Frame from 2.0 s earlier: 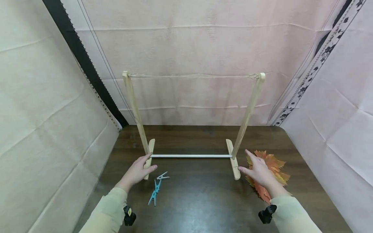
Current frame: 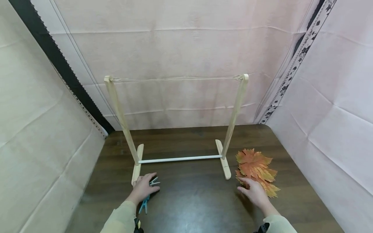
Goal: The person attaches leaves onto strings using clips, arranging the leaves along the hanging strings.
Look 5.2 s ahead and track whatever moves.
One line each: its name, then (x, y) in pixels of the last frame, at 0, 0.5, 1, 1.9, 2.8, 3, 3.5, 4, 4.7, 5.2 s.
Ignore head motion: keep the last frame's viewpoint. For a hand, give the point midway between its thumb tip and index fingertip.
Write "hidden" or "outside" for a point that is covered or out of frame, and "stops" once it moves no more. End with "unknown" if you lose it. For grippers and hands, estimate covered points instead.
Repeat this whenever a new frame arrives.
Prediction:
pale gray-blue clothespin: (154, 182) (154, 182) (156, 183) (154, 178) (147, 168) (147, 164) (146, 159) (146, 157) (152, 151) (156, 142)
orange maple leaf: (259, 181) (259, 181) (259, 181) (254, 179) (253, 169) (247, 165) (234, 166) (226, 174) (224, 167) (216, 160)
left hand: (157, 179) (158, 181) (159, 182) (157, 178) (149, 168) (148, 164) (147, 158) (147, 156) (152, 150) (157, 141)
right hand: (237, 183) (236, 192) (237, 193) (232, 185) (239, 165) (240, 161) (238, 156) (236, 152) (235, 147) (230, 141)

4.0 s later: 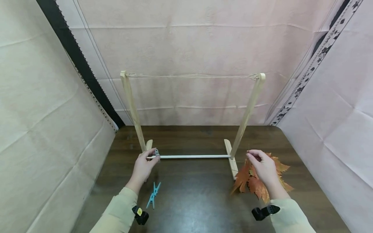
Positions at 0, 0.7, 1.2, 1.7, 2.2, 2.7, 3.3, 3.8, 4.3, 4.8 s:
pale gray-blue clothespin: (156, 153) (163, 147) (167, 139) (180, 130) (194, 122) (199, 118) (207, 102) (211, 96) (219, 83) (221, 74)
orange maple leaf: (246, 176) (240, 168) (234, 162) (227, 159) (220, 154) (218, 154) (216, 153) (215, 150) (215, 148) (212, 143)
left hand: (157, 152) (163, 146) (167, 138) (180, 130) (194, 122) (200, 116) (207, 101) (211, 93) (220, 82) (221, 73)
right hand: (247, 153) (247, 148) (242, 141) (233, 138) (227, 134) (225, 135) (222, 133) (221, 131) (220, 127) (217, 122)

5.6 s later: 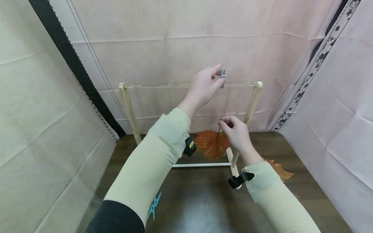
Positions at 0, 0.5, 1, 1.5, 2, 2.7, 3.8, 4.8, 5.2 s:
pale gray-blue clothespin: (223, 76) (221, 79) (222, 82) (220, 77) (223, 80) (224, 84) (225, 89) stops
orange maple leaf: (212, 144) (213, 139) (213, 133) (213, 130) (213, 125) (213, 125) (213, 128) (216, 129) (216, 129)
left hand: (223, 70) (223, 73) (223, 76) (222, 69) (225, 74) (226, 77) (225, 79) (215, 90) (212, 98)
right hand: (218, 121) (219, 116) (218, 109) (218, 105) (218, 100) (219, 99) (220, 103) (225, 105) (228, 109)

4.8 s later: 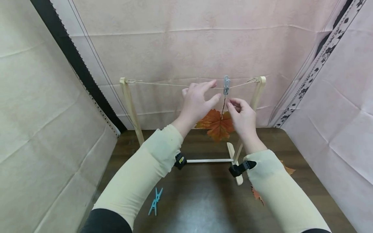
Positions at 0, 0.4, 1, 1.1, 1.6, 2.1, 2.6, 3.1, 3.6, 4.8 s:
left hand: (218, 86) (215, 94) (204, 105) (202, 106) (196, 113) (187, 120) (181, 130) (174, 138) (168, 151) (158, 183)
right hand: (227, 101) (230, 105) (234, 109) (235, 111) (236, 120) (239, 126) (242, 132) (244, 142) (246, 150) (245, 169)

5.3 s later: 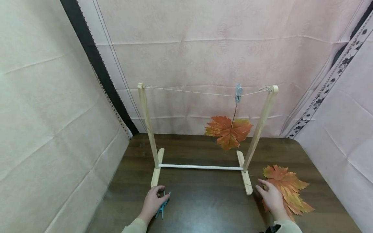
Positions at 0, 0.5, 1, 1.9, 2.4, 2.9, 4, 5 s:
turquoise clothespin: (166, 201) (166, 201) (166, 201) (168, 195) (169, 193) (168, 188) (170, 187) (168, 180)
orange maple leaf: (290, 201) (290, 201) (290, 201) (290, 201) (290, 201) (290, 201) (287, 201) (282, 193)
left hand: (166, 191) (165, 194) (171, 193) (173, 195) (173, 193) (170, 187) (171, 186) (168, 177)
right hand: (255, 182) (256, 185) (256, 185) (253, 186) (251, 186) (250, 186) (250, 190) (254, 177)

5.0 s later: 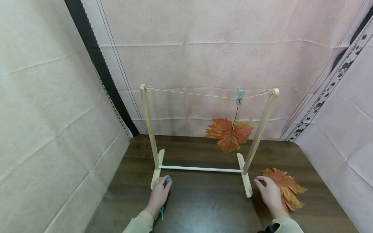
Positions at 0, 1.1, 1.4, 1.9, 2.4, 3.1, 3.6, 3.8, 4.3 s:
turquoise clothespin: (169, 181) (171, 174) (172, 171) (176, 162) (178, 157) (180, 152) (189, 150) (189, 148) (191, 139)
orange maple leaf: (283, 195) (265, 197) (260, 195) (250, 190) (244, 187) (238, 184) (235, 182) (233, 180) (226, 174)
left hand: (168, 178) (170, 170) (171, 167) (175, 159) (177, 154) (179, 149) (187, 146) (188, 144) (191, 136)
right hand: (254, 179) (254, 167) (254, 165) (251, 162) (248, 160) (243, 158) (239, 157) (237, 156) (230, 151)

